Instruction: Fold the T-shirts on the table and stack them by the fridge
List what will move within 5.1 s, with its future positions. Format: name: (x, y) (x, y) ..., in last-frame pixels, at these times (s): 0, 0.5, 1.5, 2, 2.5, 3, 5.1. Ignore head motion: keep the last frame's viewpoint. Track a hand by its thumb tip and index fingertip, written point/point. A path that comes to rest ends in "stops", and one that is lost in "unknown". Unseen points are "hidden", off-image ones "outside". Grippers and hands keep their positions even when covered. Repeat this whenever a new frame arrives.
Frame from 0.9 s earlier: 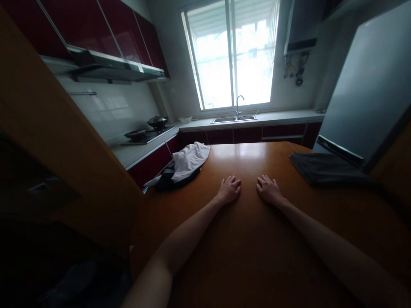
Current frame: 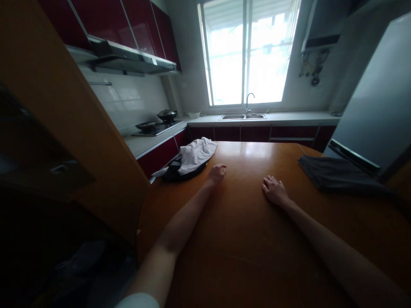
white T-shirt: (196, 154) (197, 154) (208, 157) (212, 159) (217, 160) (244, 162) (262, 149)
left hand: (223, 170)/(226, 168) (192, 172)/(188, 168) (232, 176)/(233, 172) (226, 178)/(229, 175) (222, 174)/(226, 171) (212, 171)/(211, 169) (222, 145)/(223, 146)
right hand: (263, 185)/(263, 179) (263, 185)/(263, 180) (263, 185)/(263, 180) (258, 186)/(256, 177) (250, 188)/(252, 181) (288, 177)/(293, 178) unknown

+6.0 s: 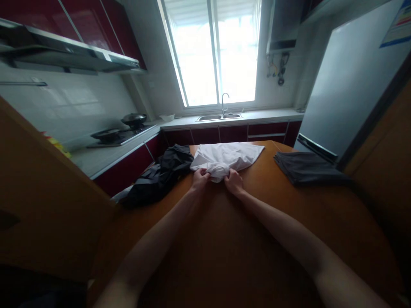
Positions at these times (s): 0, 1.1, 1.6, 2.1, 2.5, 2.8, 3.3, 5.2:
white T-shirt: (226, 158) (241, 175) (235, 178) (223, 183) (223, 184) (224, 183) (242, 210) (234, 214)
left hand: (213, 171)/(211, 171) (226, 172)/(230, 164) (207, 186)/(209, 185) (171, 194)/(171, 192) (197, 212)/(199, 207) (202, 223)/(206, 220) (224, 256)/(230, 251) unknown
right hand: (226, 175)/(227, 174) (254, 193)/(254, 189) (259, 197)/(261, 201) (256, 206)/(256, 204) (253, 208)/(253, 209) (267, 197)/(266, 199) unknown

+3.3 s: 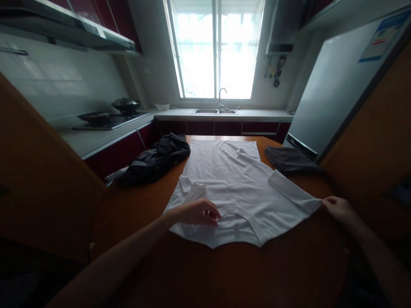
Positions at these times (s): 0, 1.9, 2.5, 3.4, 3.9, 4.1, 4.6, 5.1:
white T-shirt: (232, 190) (225, 196) (225, 190) (224, 189) (224, 189) (220, 190) (226, 193) (226, 193)

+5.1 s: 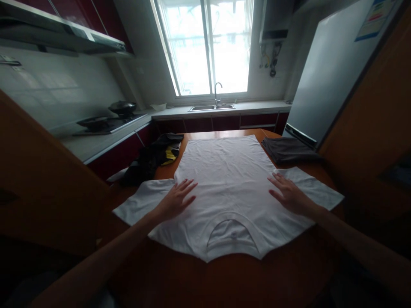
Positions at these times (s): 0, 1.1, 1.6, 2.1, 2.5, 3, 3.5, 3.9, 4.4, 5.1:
left hand: (195, 197)/(199, 184) (194, 162)/(192, 157) (203, 148)/(200, 145) (200, 143)/(197, 142) (220, 170)/(222, 160) (218, 233)/(228, 206) (214, 204)/(220, 193) (205, 195)/(206, 184) (201, 195)/(199, 184) (154, 187)/(153, 182)
right hand: (268, 192)/(265, 180) (245, 157)/(246, 153) (244, 145)/(248, 142) (243, 141)/(248, 138) (228, 168)/(224, 159) (237, 230)/(225, 206) (229, 198)/(222, 186) (223, 202)/(221, 190) stops

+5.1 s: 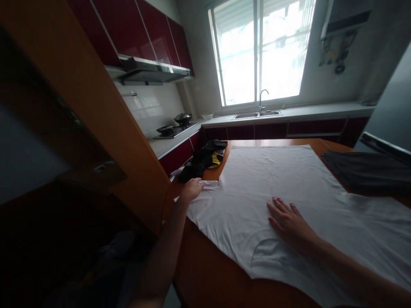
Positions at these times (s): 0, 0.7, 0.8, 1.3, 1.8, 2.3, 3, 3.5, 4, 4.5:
left hand: (203, 185)/(202, 180) (190, 195)/(185, 196) (192, 193)/(187, 194) (231, 182)/(229, 186) (222, 185)/(225, 180) (226, 175)/(226, 179) (223, 179)/(224, 178) (233, 183)/(239, 180) (233, 178)/(237, 176) (243, 191)/(247, 183)
right hand: (271, 218)/(267, 204) (272, 219)/(268, 205) (272, 219)/(268, 205) (246, 198)/(240, 195) (242, 203)/(239, 204) (246, 213)/(240, 204) (252, 214)/(243, 203) (251, 215)/(240, 205) (253, 211)/(247, 195) (238, 225)/(235, 209)

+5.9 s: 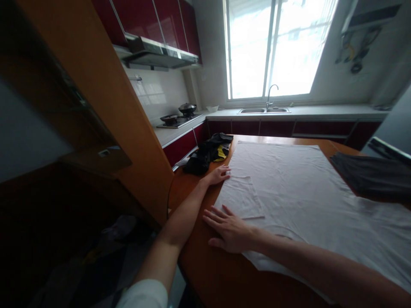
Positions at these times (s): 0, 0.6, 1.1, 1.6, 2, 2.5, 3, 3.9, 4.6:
white T-shirt: (288, 205) (288, 205) (268, 196) (268, 197) (278, 196) (270, 197) (273, 193) (266, 192) (271, 196)
left hand: (231, 177)/(231, 170) (247, 179)/(249, 174) (248, 185)/(250, 175) (248, 185)/(250, 177) (248, 185)/(251, 177) (257, 187)/(259, 177) (311, 229)/(317, 230) (311, 185)/(308, 183) (331, 202)/(334, 190)
right hand: (207, 244)/(201, 216) (251, 265)/(236, 239) outside outside (359, 194)/(354, 196) (365, 174)/(363, 181) (353, 175)/(344, 187) (343, 188)/(332, 184) (342, 189)/(333, 179)

